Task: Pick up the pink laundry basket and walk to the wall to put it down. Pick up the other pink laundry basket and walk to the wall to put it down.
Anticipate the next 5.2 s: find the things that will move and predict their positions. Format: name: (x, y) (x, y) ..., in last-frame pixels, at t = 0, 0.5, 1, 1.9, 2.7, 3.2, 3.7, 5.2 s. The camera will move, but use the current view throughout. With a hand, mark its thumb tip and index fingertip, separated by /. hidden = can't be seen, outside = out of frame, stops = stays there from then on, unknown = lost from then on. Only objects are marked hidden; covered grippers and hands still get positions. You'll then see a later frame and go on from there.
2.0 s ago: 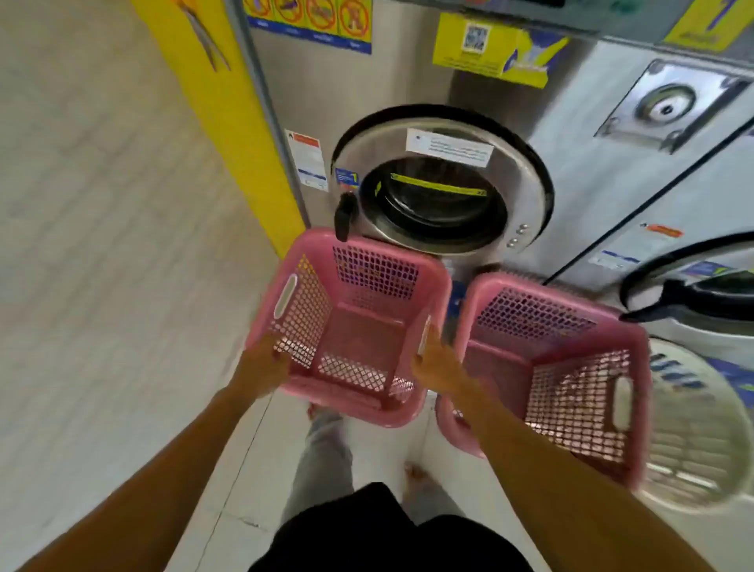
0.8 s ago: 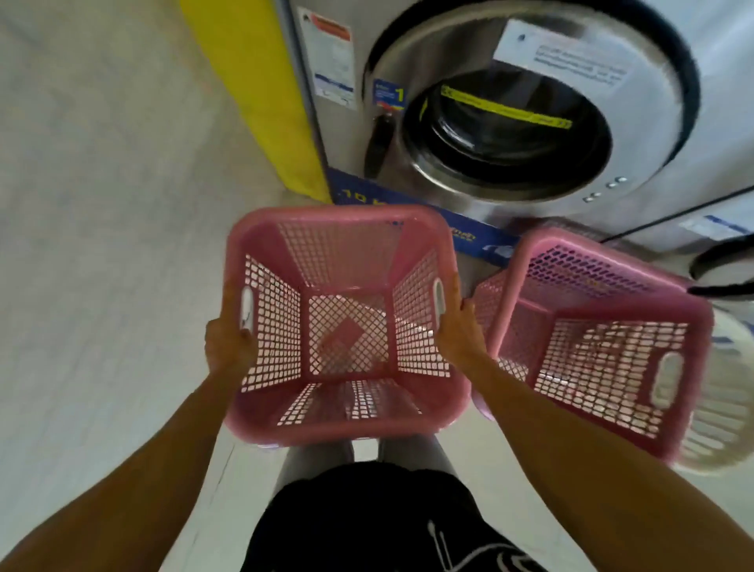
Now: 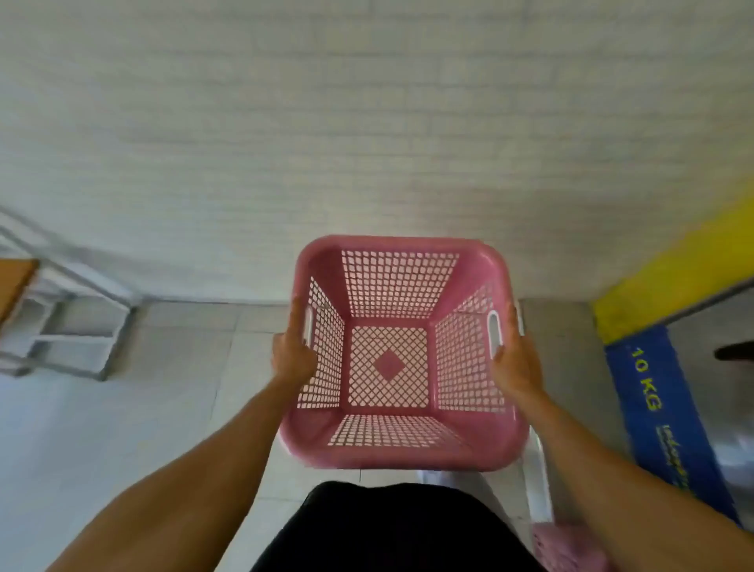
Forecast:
pink laundry basket: (403, 354) (218, 409) (84, 362) (93, 310) (128, 308) stops
left hand: (303, 342)/(299, 290) (128, 414)/(84, 374) outside (40, 321)/(29, 282) (84, 318)/(89, 292) (102, 335)/(125, 308) (238, 435)/(280, 409) outside
right hand: (493, 339)/(512, 300) (313, 355)/(306, 310) (190, 317)/(179, 274) (166, 303)/(169, 272) (179, 315)/(197, 303) (144, 323)/(171, 314) (282, 494)/(317, 495) outside

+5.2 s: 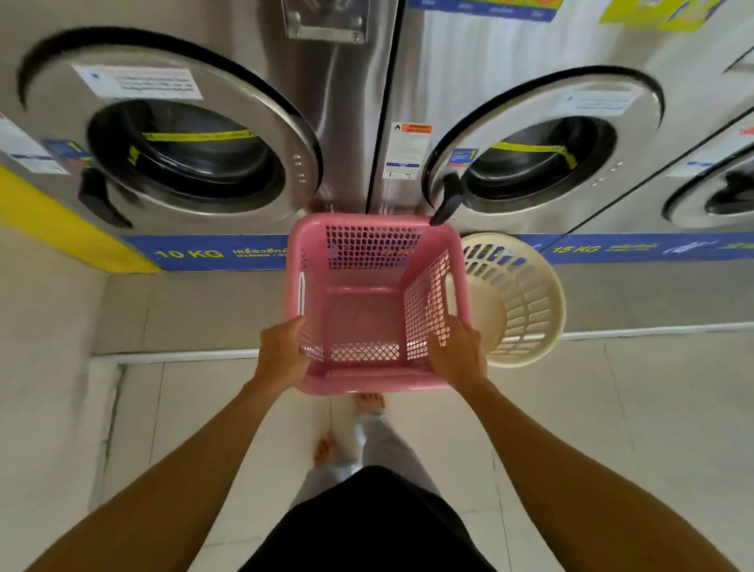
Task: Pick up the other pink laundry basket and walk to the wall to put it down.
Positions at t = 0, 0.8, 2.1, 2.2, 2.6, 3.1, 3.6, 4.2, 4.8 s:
pink laundry basket: (377, 303) (361, 319) outside outside outside outside outside outside outside
left hand: (293, 357)/(306, 338) (280, 331)/(272, 284) outside outside outside outside outside outside outside
right hand: (433, 337)/(443, 323) (447, 308)/(446, 275) outside outside outside outside outside outside outside

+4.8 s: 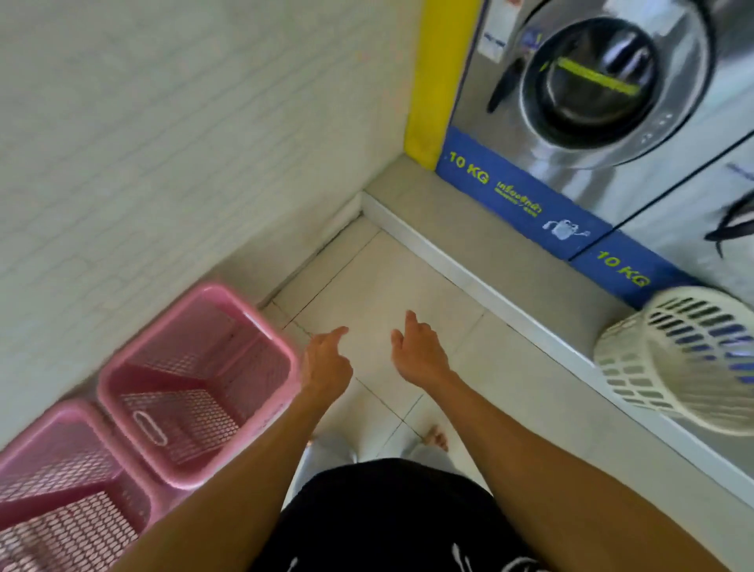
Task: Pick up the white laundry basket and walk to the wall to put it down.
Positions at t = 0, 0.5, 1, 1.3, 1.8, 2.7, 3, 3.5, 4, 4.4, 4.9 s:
round white laundry basket: (683, 360) (683, 360) (683, 360) (683, 360) (683, 360) (729, 371) (740, 362) (653, 363) (527, 370) (444, 321) (387, 284)
left hand: (335, 362)/(346, 328) (549, 335)/(566, 316) (675, 331)/(689, 322) (720, 321)/(728, 314) (715, 322)/(711, 304) (701, 327)/(709, 291) (688, 332)/(689, 288) (606, 401)/(586, 348) (479, 431)/(444, 413) (393, 387)/(353, 362) (337, 339)/(294, 329)
right hand: (396, 329)/(412, 310) (627, 363)/(639, 351) outside outside outside outside outside outside (622, 313)/(604, 270) (513, 257)/(495, 221) (426, 220)/(406, 193)

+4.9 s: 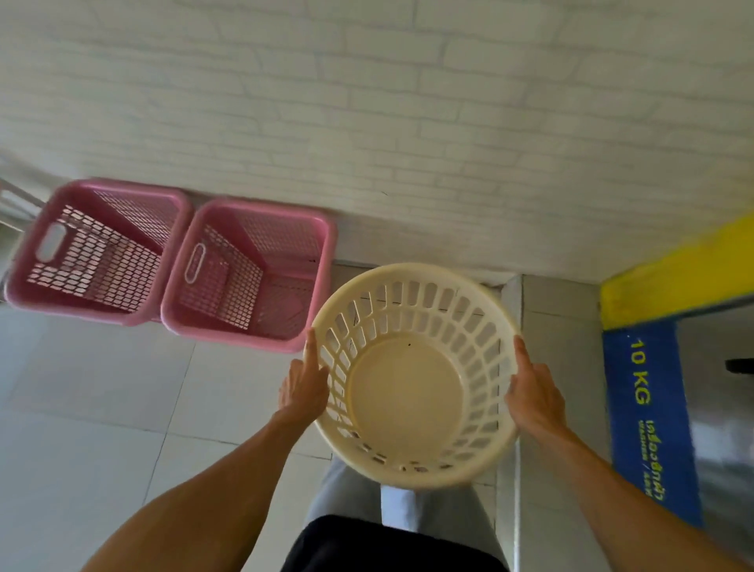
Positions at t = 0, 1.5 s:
round white laundry basket: (415, 375) (388, 294)
left hand: (322, 368)/(303, 323) (353, 315)/(332, 300)
right hand: (509, 375)/(521, 333) (436, 302)/(433, 280)

